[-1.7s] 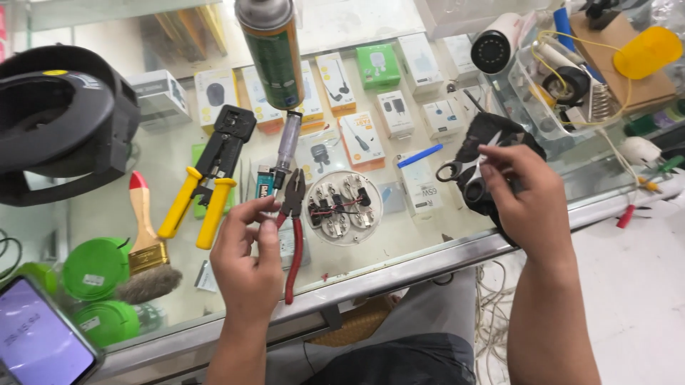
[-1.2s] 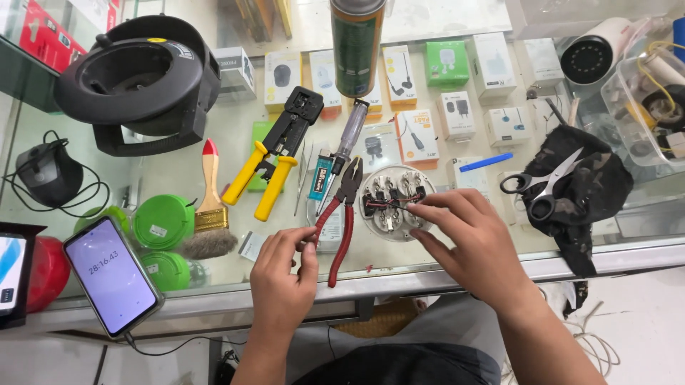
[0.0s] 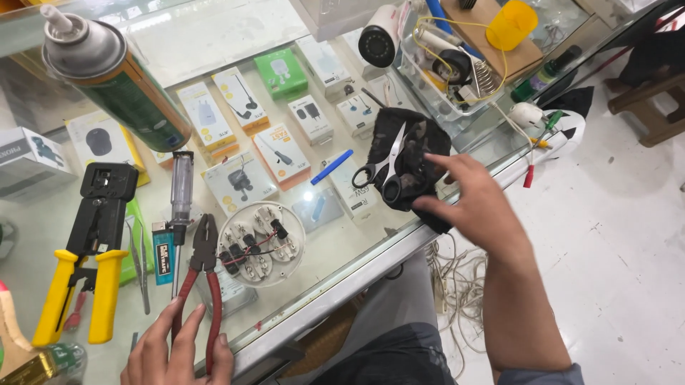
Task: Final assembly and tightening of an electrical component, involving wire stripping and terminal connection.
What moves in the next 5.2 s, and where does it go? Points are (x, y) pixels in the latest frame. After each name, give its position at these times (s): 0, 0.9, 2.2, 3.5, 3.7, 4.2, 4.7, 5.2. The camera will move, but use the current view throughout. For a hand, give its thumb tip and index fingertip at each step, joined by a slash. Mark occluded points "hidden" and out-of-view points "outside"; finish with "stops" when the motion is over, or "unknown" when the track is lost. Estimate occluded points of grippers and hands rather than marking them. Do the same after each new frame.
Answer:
black cloth: (413, 160) (513, 46) (430, 137) stops
red-handled pliers: (201, 278) (201, 278) (197, 278) (162, 280) (164, 273) stops
left hand: (219, 337)/(201, 306) (216, 337)/(203, 311) (208, 334)/(189, 305) (224, 276)/(217, 269) (227, 276)/(223, 267) (227, 278)/(231, 261) (220, 271)/(210, 252) (236, 258)/(236, 237)
right hand: (415, 204)/(426, 155) (572, 21)/(565, 28) (350, 85)/(355, 85) (233, 247)/(235, 243) (231, 244)/(228, 241) (240, 244)/(231, 250) (240, 246)/(217, 237) (257, 261)/(255, 244)

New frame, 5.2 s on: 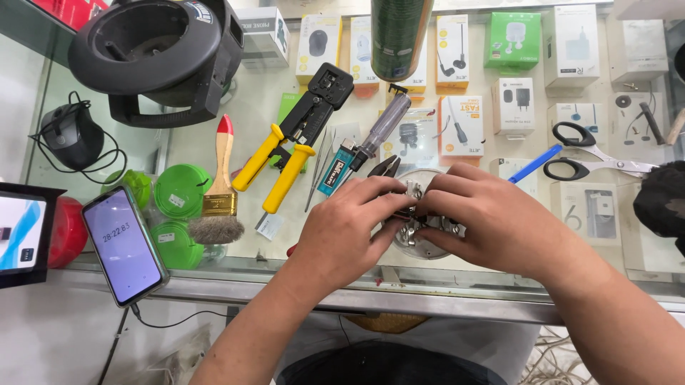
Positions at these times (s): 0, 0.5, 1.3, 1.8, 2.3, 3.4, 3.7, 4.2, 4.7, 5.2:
round white socket plate with wires: (426, 215) (425, 214) (431, 214) (428, 216) (424, 219) (424, 218) (423, 218) (426, 223) (430, 230) (432, 224)
red-handled pliers: (375, 175) (375, 175) (375, 175) (375, 175) (375, 175) (375, 175) (375, 175) (375, 175) (348, 205) (353, 202)
left hand: (401, 219)/(412, 201) (399, 214)/(406, 199) (398, 216)/(411, 207) (395, 222)/(410, 207) (385, 213)/(394, 189) (394, 244)/(410, 226) (409, 248)/(418, 225) (400, 258)/(387, 221) (442, 258)/(397, 196) (429, 254)/(395, 192)
right hand: (417, 233)/(424, 217) (426, 208)/(410, 206) (417, 181)/(432, 156) (409, 234)/(404, 190) (400, 222)/(395, 191) (405, 217)/(398, 204) (419, 219)/(399, 205) (417, 235)/(421, 214) (423, 236)/(409, 230) (445, 203)/(439, 212)

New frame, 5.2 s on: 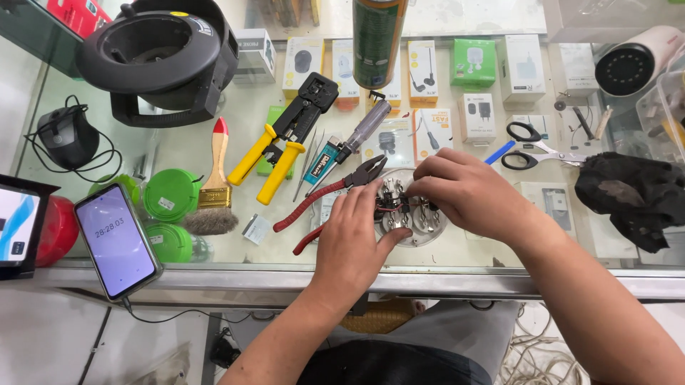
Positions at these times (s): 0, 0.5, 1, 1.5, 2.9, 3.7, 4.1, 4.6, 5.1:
clear-handled screwdriver: (354, 142) (354, 142) (354, 142) (371, 117) (381, 129) (376, 137) stops
left hand: (409, 234)/(378, 180) (412, 229)/(395, 192) (416, 223)/(380, 158) (368, 135)/(362, 119) (390, 115)/(372, 94) (384, 137)/(363, 105) (388, 133)/(365, 102) (389, 130)/(367, 99) (384, 128)/(362, 98)

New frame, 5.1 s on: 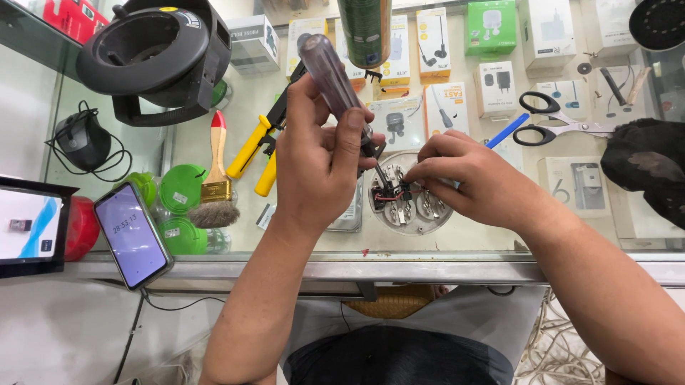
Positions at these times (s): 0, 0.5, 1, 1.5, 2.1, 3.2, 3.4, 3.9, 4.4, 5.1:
round white socket plate with wires: (411, 194) (410, 196) (418, 199) (417, 198) (413, 201) (409, 135) (408, 125) (419, 118) (438, 175) (440, 175)
clear-handled screwdriver: (354, 117) (359, 134) (379, 144) (364, 117) (384, 127) hidden hidden (557, 65) (502, 86) (482, 95)
left hand: (358, 111)/(337, 79) (376, 141)/(322, 78) (398, 151)/(379, 93) (362, 116)/(363, 52) (375, 131)/(387, 105) (430, 105)/(432, 124) (427, 147)/(434, 162) (408, 153)/(375, 78) (436, 213)/(411, 140) (436, 211)/(411, 147)
right hand: (421, 180)/(405, 180) (403, 230)/(389, 174) (401, 228)/(393, 187) (400, 227)/(398, 189) (399, 225)/(391, 185) (420, 154)/(421, 155) (390, 158)/(389, 160) (581, 24)/(575, 25) (477, 111)/(489, 71) (464, 118)/(470, 93)

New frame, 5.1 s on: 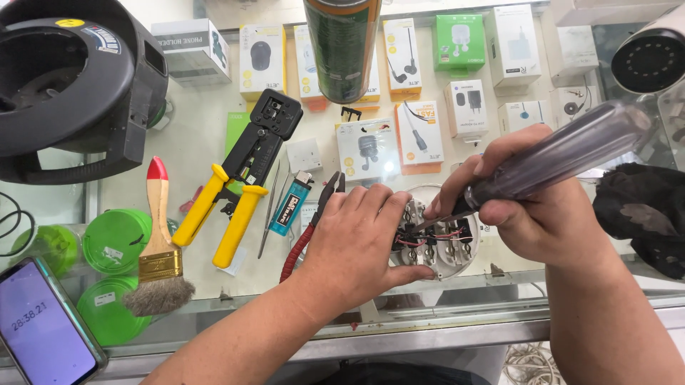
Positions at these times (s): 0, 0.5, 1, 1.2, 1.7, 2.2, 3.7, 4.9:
round white socket plate with wires: (433, 232) (432, 236) (438, 254) (459, 257) stops
clear-handled screwdriver: (508, 182) (499, 195) (440, 249) (445, 228) (448, 235) (463, 194) (451, 231) (445, 235)
left hand: (433, 276)/(401, 202) (433, 278)/(404, 203) (414, 289)/(399, 217) (414, 253)/(418, 158) (488, 217)/(541, 187) outside/(511, 231) (575, 132)/(504, 181) (669, 262)/(530, 323)
right hand: (491, 215)/(488, 172) (466, 244)/(449, 189) (431, 282)/(403, 273) (455, 250)/(403, 230) (434, 225)/(420, 230) (420, 220)/(408, 230) (418, 246)/(399, 246) (424, 248)/(404, 230)

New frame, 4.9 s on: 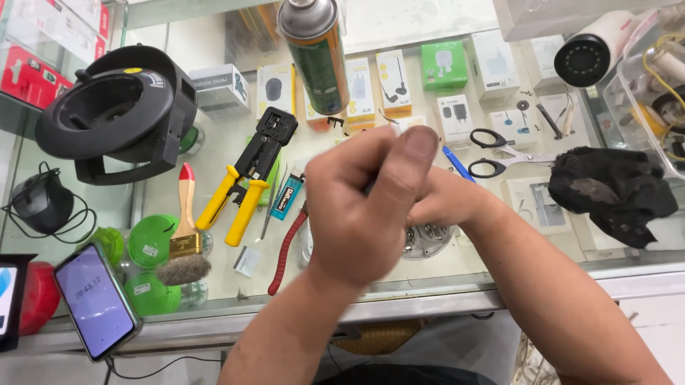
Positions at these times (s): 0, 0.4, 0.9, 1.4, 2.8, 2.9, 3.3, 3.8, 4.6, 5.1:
clear-handled screwdriver: (375, 184) (366, 167) (381, 193) (368, 178) (440, 84) (450, 97) (432, 130) (432, 142) stops
left hand: (420, 136)/(388, 203) (390, 120)/(389, 151) (436, 156)/(404, 188) (413, 136)/(385, 177) (401, 235)/(390, 194) (434, 265)/(387, 193) (419, 229)/(419, 213) (413, 223)/(414, 213) (408, 218)/(421, 207) (408, 217)/(420, 207)
right hand: (385, 217)/(372, 207) (386, 215)/(370, 216) (375, 207)/(389, 203) (378, 213)/(352, 189) (436, 115)/(426, 99) (446, 111)/(447, 112) (431, 140)/(443, 138) (462, 134)/(462, 127) (441, 228)/(432, 218) (439, 234)/(423, 225)

